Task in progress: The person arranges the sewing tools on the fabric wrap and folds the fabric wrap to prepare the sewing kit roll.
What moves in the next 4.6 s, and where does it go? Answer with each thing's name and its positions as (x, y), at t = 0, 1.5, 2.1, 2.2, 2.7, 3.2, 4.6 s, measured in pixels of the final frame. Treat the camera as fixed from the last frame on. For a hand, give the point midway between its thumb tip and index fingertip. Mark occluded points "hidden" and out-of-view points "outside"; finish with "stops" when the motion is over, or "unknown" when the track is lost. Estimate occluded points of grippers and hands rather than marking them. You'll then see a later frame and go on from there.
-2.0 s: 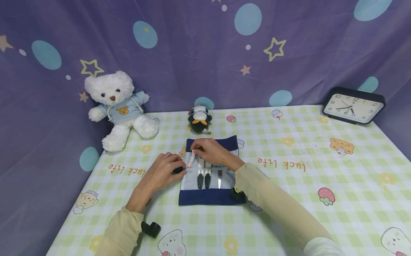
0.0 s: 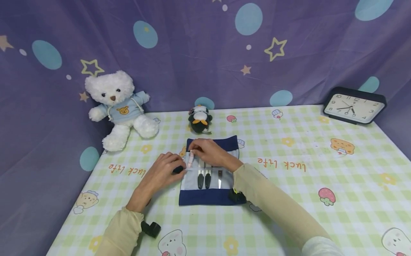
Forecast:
small pink and white sewing tool: (191, 160) (190, 162) (189, 163) (189, 163) (189, 164) (189, 164) (187, 169)
right hand: (185, 152) (184, 154) (184, 154) (184, 154) (183, 156) (183, 155) (183, 160)

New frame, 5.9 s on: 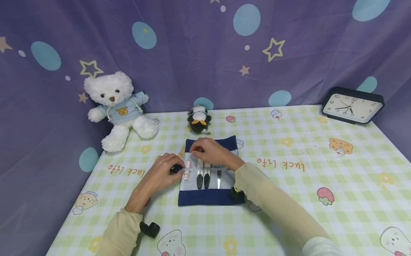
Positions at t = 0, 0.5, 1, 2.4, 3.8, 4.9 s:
navy and grey fabric wrap: (210, 172) (211, 173) (211, 173) (211, 172) (219, 169) (226, 165)
left hand: (180, 169) (178, 165) (166, 164) (174, 206) (173, 170) (188, 146)
right hand: (186, 153) (208, 139) (223, 135) (228, 137) (256, 163) (260, 185)

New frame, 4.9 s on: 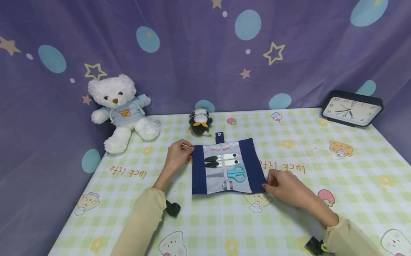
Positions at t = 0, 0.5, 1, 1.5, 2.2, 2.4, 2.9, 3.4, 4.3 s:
left hand: (189, 147) (191, 145) (193, 157) (195, 194) (192, 191) (191, 189) (190, 182) (189, 176) (190, 169)
right hand: (261, 187) (260, 187) (258, 181) (253, 194) (253, 190) (254, 188) (254, 180) (256, 171) (252, 162)

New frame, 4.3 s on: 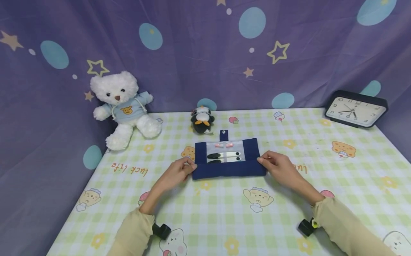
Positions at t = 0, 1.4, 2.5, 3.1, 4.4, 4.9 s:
left hand: (191, 167) (193, 163) (198, 173) (195, 166) (193, 146) (193, 147)
right hand: (254, 162) (247, 171) (248, 169) (249, 163) (247, 148) (247, 148)

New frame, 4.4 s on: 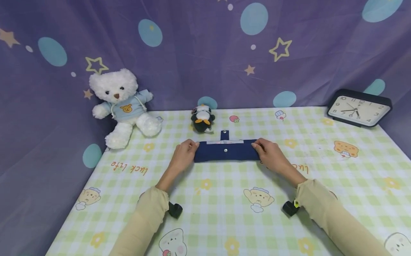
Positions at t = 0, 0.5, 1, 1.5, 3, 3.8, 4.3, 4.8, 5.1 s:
right hand: (248, 147) (248, 147) (248, 147) (248, 144) (221, 130) (219, 136) (220, 145) (220, 152) (220, 155)

